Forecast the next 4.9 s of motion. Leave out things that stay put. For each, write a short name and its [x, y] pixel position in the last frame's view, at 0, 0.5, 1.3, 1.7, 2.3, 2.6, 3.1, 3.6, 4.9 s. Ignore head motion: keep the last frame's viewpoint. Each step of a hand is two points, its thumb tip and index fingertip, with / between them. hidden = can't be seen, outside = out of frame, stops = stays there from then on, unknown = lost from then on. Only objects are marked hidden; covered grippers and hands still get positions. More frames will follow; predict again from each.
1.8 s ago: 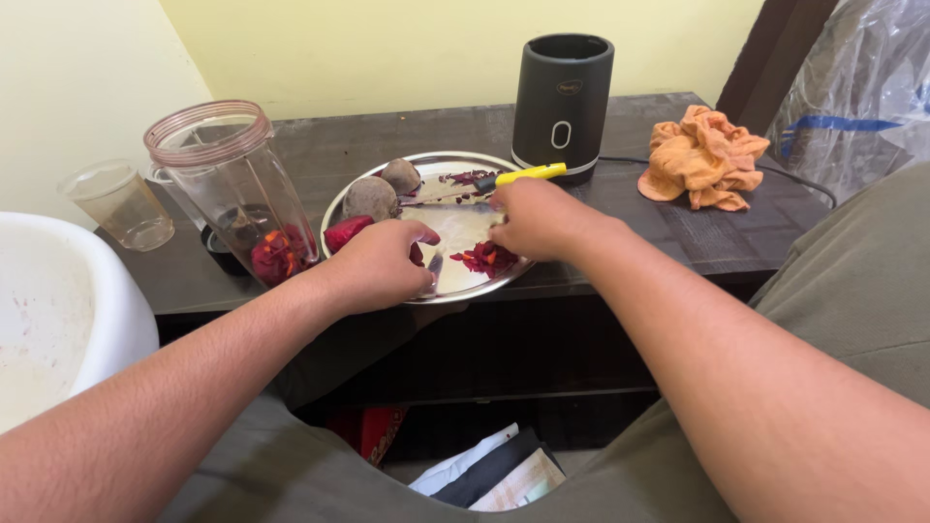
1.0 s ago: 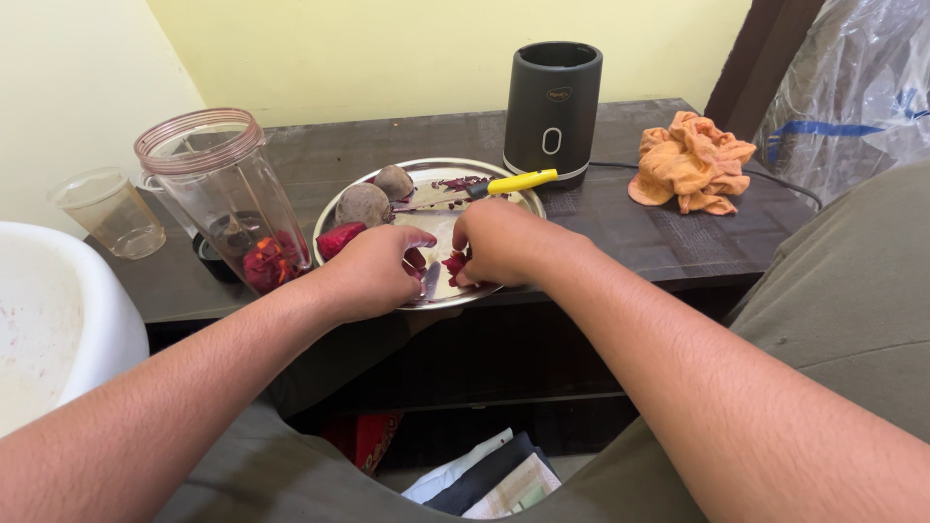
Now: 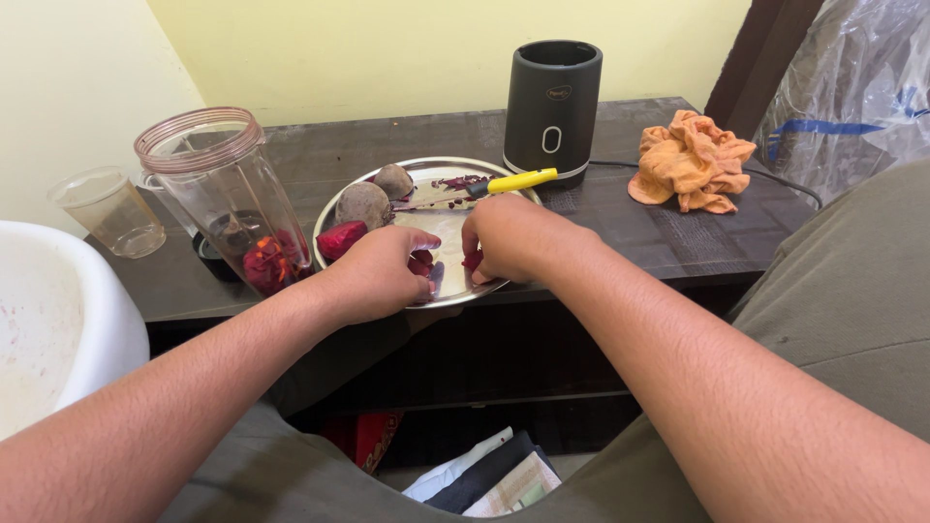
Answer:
chopped beetroot pieces: [471, 263] [454, 268] [490, 234] [493, 234] [487, 233] [461, 201] [317, 75] [220, 127] [256, 258]
left hand: [428, 291]/[436, 244] [435, 289]/[438, 246] [466, 285]/[485, 271] [434, 278]/[446, 270] [429, 259]/[441, 252] [434, 217]/[444, 208] [266, 58]/[279, 46] [143, 99]/[155, 73] [164, 65]/[179, 64]
right hand: [483, 285]/[476, 262] [459, 271]/[455, 258] [487, 234]/[484, 228] [492, 245]/[490, 237] [481, 235]/[480, 230] [466, 202]/[466, 197] [308, 54]/[310, 48] [206, 91]/[196, 87] [275, 68]/[264, 60]

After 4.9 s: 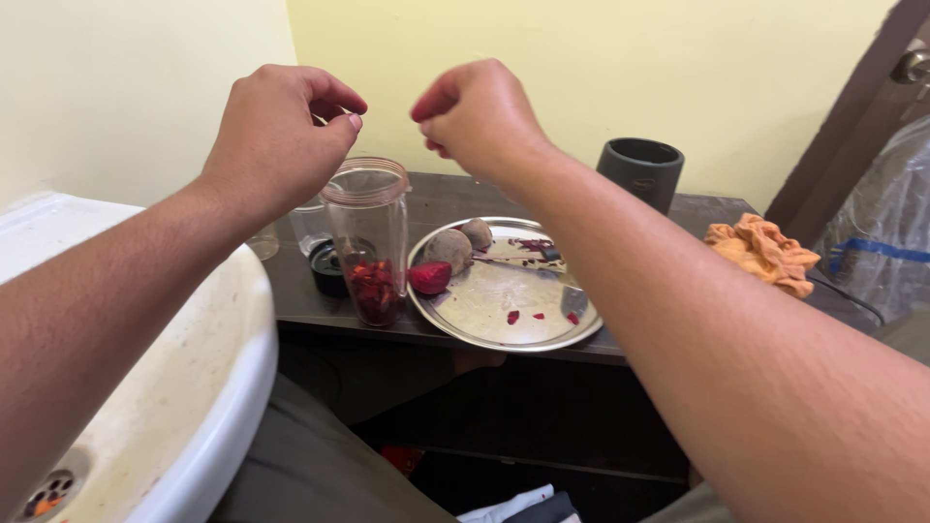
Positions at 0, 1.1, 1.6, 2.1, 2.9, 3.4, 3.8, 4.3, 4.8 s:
left hand: [351, 117]/[357, 116] [512, 314]/[513, 303] [504, 314]/[500, 309] [507, 314]/[503, 305] [504, 299]/[503, 297] [499, 293]/[499, 290] [494, 302]/[497, 295] [480, 299]/[482, 296] [480, 306]/[484, 301]
right hand: [425, 126]/[417, 119] [545, 315]/[545, 294] [551, 313]/[551, 312] [553, 307]/[535, 302] [515, 363]/[506, 347] [517, 360]/[510, 343] [524, 296]/[531, 295] [508, 323]/[505, 315] [526, 321]/[522, 313]

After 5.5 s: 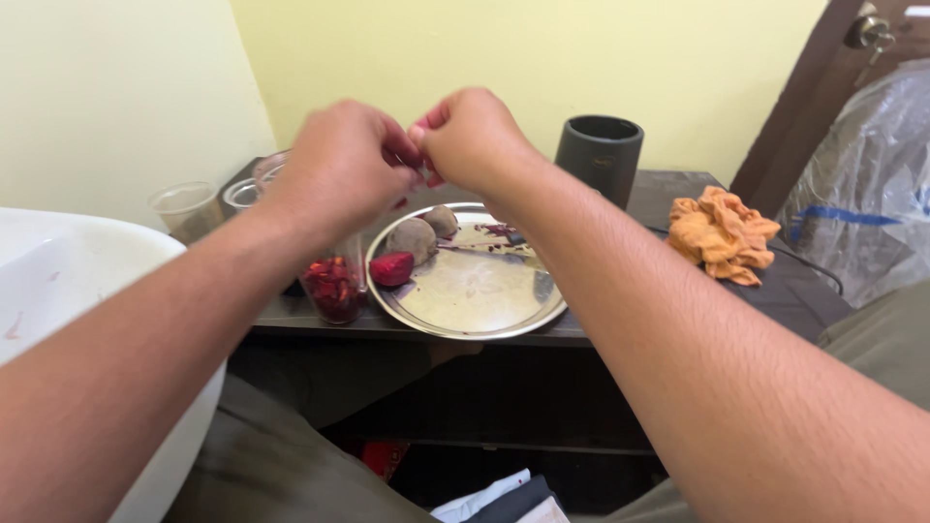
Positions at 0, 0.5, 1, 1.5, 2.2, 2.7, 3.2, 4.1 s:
clear blender jar: [328, 264] [328, 264] [328, 264] [303, 246] [312, 236] [314, 234] [323, 232] [323, 232]
black blender blade lid: [280, 263] [280, 263] [280, 263] [278, 268] [279, 279] [254, 233] [227, 156] [272, 112]
round steel plate: [469, 270] [469, 270] [469, 270] [469, 270] [469, 270] [469, 270] [469, 270] [459, 230]
left hand: [418, 176]/[418, 165] [275, 123]/[286, 121] [246, 185]/[248, 181] [299, 262]/[283, 247] [277, 280]/[277, 266] [257, 214]/[248, 213] [207, 143]/[195, 147] [242, 108]/[240, 112]
right hand: [411, 133]/[411, 146] [325, 107]/[316, 121] [318, 138]/[310, 135] [258, 188]/[307, 177] [297, 216]/[328, 197] [316, 223]/[323, 156] [342, 263]/[391, 200] [451, 294]/[465, 281]

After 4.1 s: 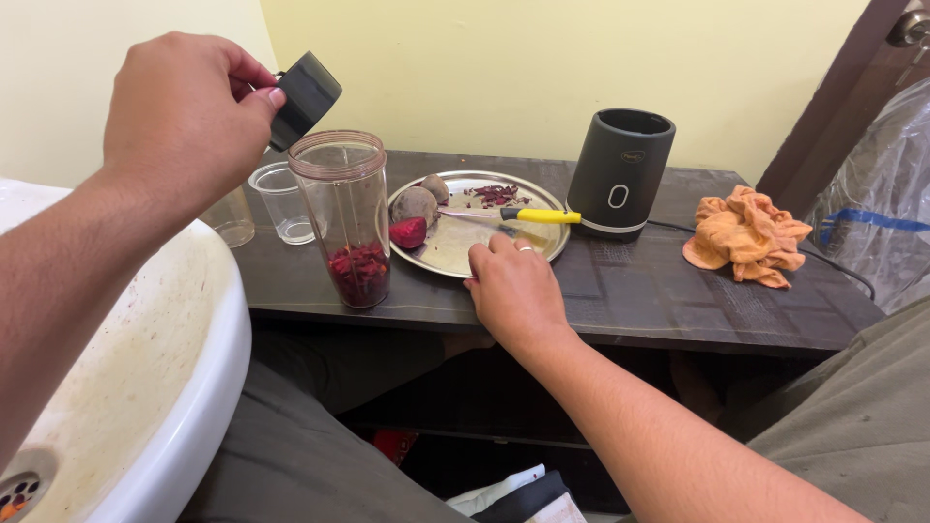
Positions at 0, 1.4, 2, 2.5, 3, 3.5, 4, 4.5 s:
clear blender jar: [349, 221] [361, 224] [546, 213] [563, 213] stops
black blender blade lid: [301, 100] [303, 122] [463, 254] [496, 270] [482, 285] stops
clear plastic cup: [286, 202] [286, 202] [286, 202] [286, 202] [286, 202] [304, 209] [481, 142] [595, 114]
chopped beetroot pieces: [359, 272] [370, 272] [542, 259] [556, 258] [548, 274] stops
left hand: [269, 96]/[266, 100] [273, 124]/[273, 130] [440, 251]/[434, 251] [472, 284]/[471, 276] [330, 228]/[315, 197] [324, 236]/[303, 208] [447, 139]/[456, 134] [488, 94]/[517, 59]
right hand: [467, 286]/[482, 274] [346, 201]/[386, 192] [540, 198]/[574, 184] [531, 187]/[573, 145] [403, 248]/[410, 210] [404, 275]/[412, 236] [437, 200]/[494, 109] [572, 141]/[617, 61]

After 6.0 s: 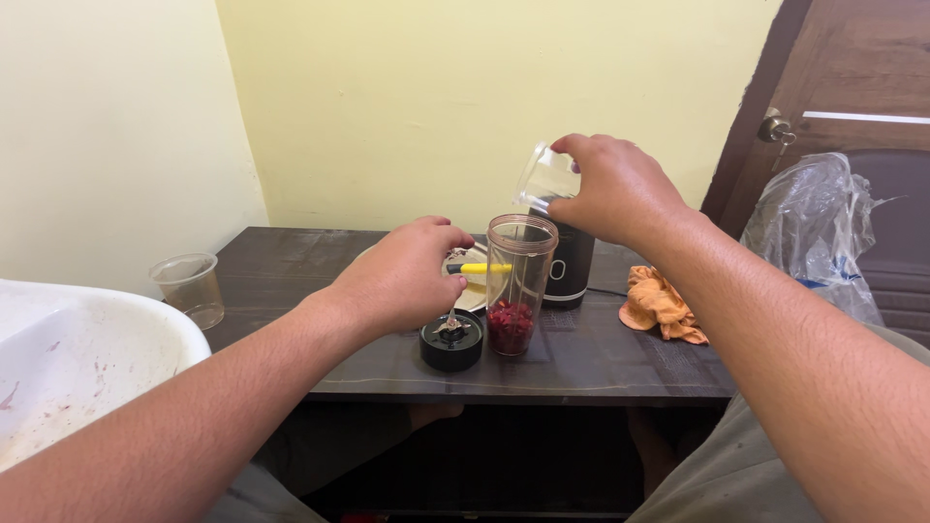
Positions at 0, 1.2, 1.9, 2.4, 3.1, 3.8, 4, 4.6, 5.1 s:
clear plastic cup: [549, 180] outside outside outside outside outside outside outside outside
left hand: [457, 282]/[465, 250] outside outside outside outside outside outside outside outside
right hand: [557, 207]/[559, 147] outside/[19, 326] outside outside outside outside outside outside outside

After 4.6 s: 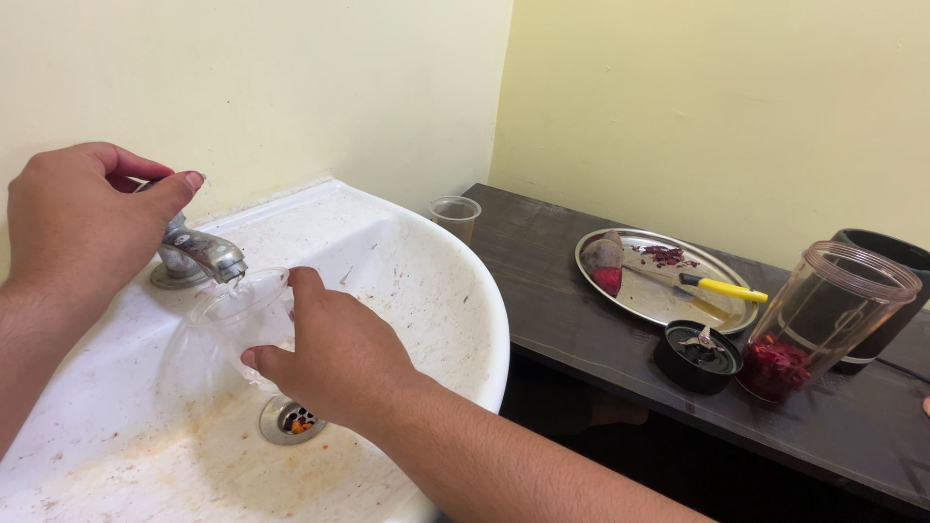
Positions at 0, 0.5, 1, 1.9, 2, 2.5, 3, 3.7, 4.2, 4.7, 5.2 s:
metal tap handle: [164, 187] [163, 188] [163, 190] [162, 190] [163, 188] [164, 188] [165, 188] [165, 188] [162, 192] [161, 193] [152, 211]
left hand: [189, 183]/[164, 195] [187, 185]/[164, 197] [189, 185]/[165, 197] [190, 186]/[169, 198] [191, 185]/[168, 197] [188, 188]/[167, 201] [190, 187]/[171, 198] [190, 186]/[171, 197] [192, 189]/[171, 198] [185, 188]/[176, 195] [164, 182]/[186, 208]

